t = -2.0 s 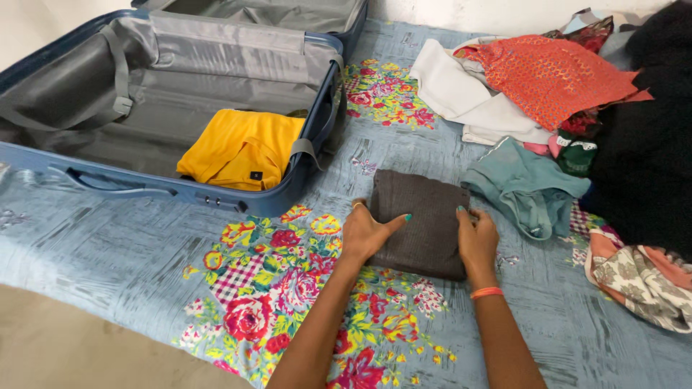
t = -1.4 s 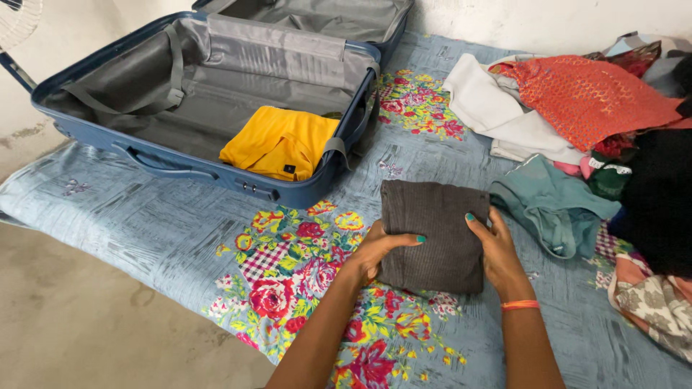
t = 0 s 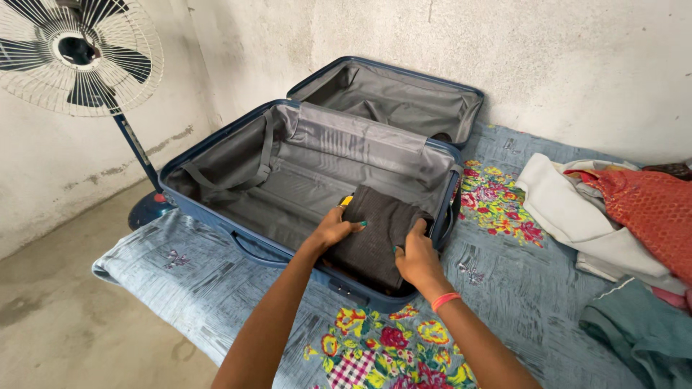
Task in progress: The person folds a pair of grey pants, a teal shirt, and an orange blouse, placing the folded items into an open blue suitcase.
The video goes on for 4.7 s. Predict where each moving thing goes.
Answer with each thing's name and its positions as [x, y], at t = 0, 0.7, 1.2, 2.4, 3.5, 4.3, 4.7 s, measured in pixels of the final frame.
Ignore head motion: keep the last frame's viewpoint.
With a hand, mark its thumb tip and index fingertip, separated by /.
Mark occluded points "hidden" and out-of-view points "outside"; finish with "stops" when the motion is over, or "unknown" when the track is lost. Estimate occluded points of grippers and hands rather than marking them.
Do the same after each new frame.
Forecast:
teal shirt: [640, 333] [640, 333] [640, 333] [640, 333] [614, 323] [582, 311] [646, 314]
left hand: [360, 226]/[347, 209] [370, 269]/[385, 205] [374, 264]/[383, 207] [552, 367]/[556, 318] [606, 272]/[604, 260] [514, 175]/[519, 165] [539, 203]/[549, 180]
right hand: [398, 244]/[419, 224] [380, 279]/[397, 212] [382, 275]/[397, 212] [637, 364]/[661, 327] outside/[686, 276] outside outside

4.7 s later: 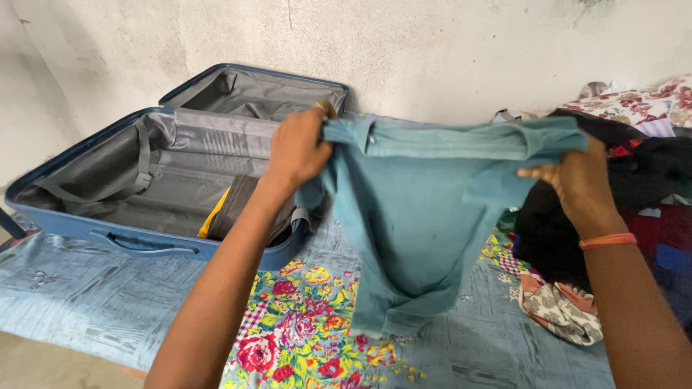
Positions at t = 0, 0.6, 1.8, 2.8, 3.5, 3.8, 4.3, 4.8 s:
teal shirt: [419, 211] [440, 202] [403, 267] [401, 294] [405, 288] [395, 268] [400, 246] [405, 255]
left hand: [328, 144]/[334, 128] [321, 58]/[318, 69] [351, 247]/[341, 223] [287, 309]/[289, 301] [351, 229]/[352, 213] [341, 205]/[340, 198] [369, 211]/[371, 188] [363, 212]/[357, 202]
right hand: [564, 143]/[539, 134] [533, 115]/[532, 111] [452, 264]/[461, 239] [527, 364]/[510, 344] [465, 254]/[462, 239] [452, 236]/[452, 237] [431, 228]/[434, 209] [472, 219]/[475, 220]

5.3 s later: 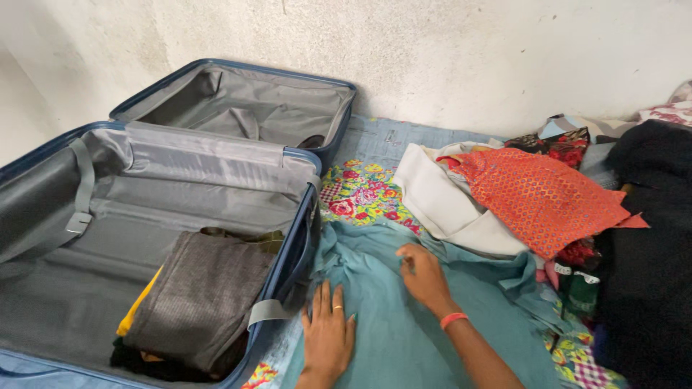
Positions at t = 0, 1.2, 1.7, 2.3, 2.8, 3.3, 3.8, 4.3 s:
teal shirt: [405, 330] [448, 324] [464, 345] outside outside outside outside outside
left hand: [354, 318]/[337, 284] [391, 376]/[386, 351] outside/[406, 385] outside outside outside outside outside
right hand: [404, 261]/[400, 252] [461, 215]/[449, 211] [492, 268]/[492, 245] outside outside outside [476, 351]/[471, 328] [497, 291]/[495, 278]

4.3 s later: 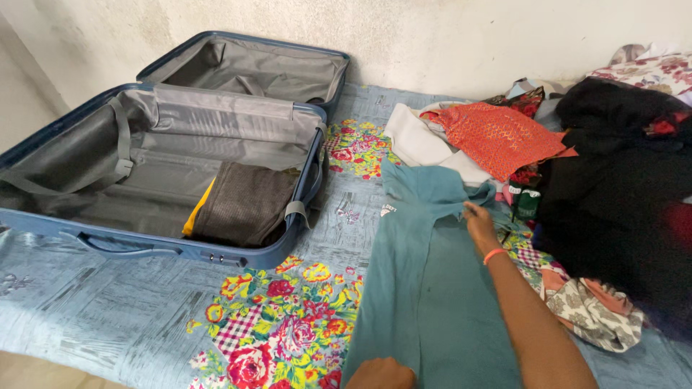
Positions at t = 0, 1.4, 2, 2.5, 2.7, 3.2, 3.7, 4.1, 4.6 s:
teal shirt: [438, 286] [444, 302] [444, 301] [443, 300] [444, 299] [443, 303] [448, 303] [444, 285] [432, 260]
left hand: [400, 385]/[397, 385] [365, 361]/[362, 331] [386, 369]/[376, 343] outside outside outside outside/[503, 388] [463, 321]/[465, 309] [390, 213]/[377, 199]
right hand: [462, 210]/[461, 203] [443, 260]/[444, 245] [442, 265]/[443, 251] [441, 274]/[440, 259] [443, 276]/[440, 260] [447, 276]/[442, 261] [509, 265]/[509, 252] [498, 249]/[495, 238] [455, 213]/[463, 197]

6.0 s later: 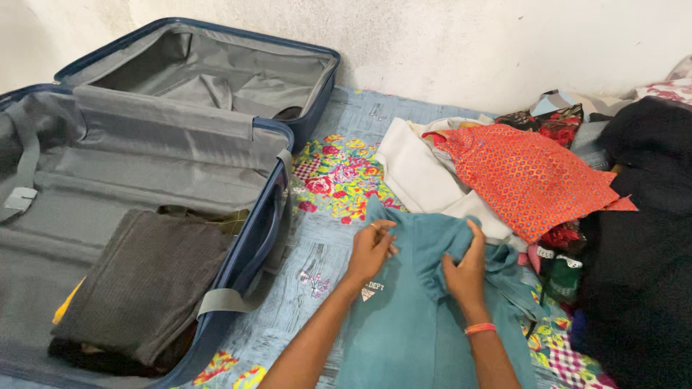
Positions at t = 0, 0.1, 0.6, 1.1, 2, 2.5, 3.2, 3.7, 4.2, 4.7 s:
teal shirt: [427, 319] [423, 318] [429, 317] [446, 324] [438, 326] [428, 363] outside [405, 378] outside outside
left hand: [389, 234]/[394, 226] [389, 228]/[396, 227] [391, 244]/[369, 215] [411, 247]/[419, 223] [439, 241]/[444, 231] [423, 266]/[408, 258] [405, 247]/[410, 244] [402, 258]/[381, 217] outside outside
right hand: [447, 253]/[467, 220] [428, 247]/[452, 208] [469, 247]/[467, 235] [526, 273]/[538, 268] [488, 236]/[483, 239] [467, 357]/[475, 366] outside outside outside outside

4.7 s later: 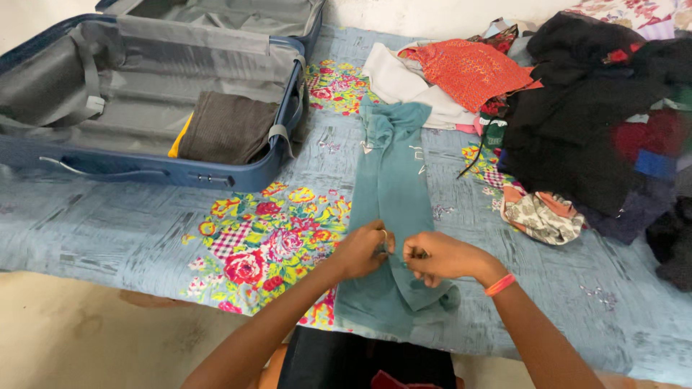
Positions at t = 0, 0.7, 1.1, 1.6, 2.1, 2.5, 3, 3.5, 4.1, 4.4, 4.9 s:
teal shirt: [394, 214] [398, 217] [395, 215] [394, 210] [395, 219] [398, 212] [398, 191] [399, 186] [401, 183] [401, 184] [401, 189]
left hand: [384, 257]/[390, 248] [395, 259]/[387, 228] [377, 264]/[388, 251] [390, 287]/[386, 248] [387, 236]/[380, 217] [389, 189]/[383, 168] [391, 160]/[385, 141] [395, 161]/[396, 146] [397, 162]/[397, 150] [395, 163]/[396, 153] [394, 163]/[395, 146]
right hand: [406, 268]/[412, 271] [444, 300]/[456, 292] [430, 327]/[450, 322] [437, 298]/[442, 276] [415, 231]/[425, 215] [418, 196]/[422, 181] [422, 130]/[424, 119] [437, 108]/[439, 105] [426, 118]/[439, 94] [384, 117]/[395, 113] [401, 120]/[401, 118]

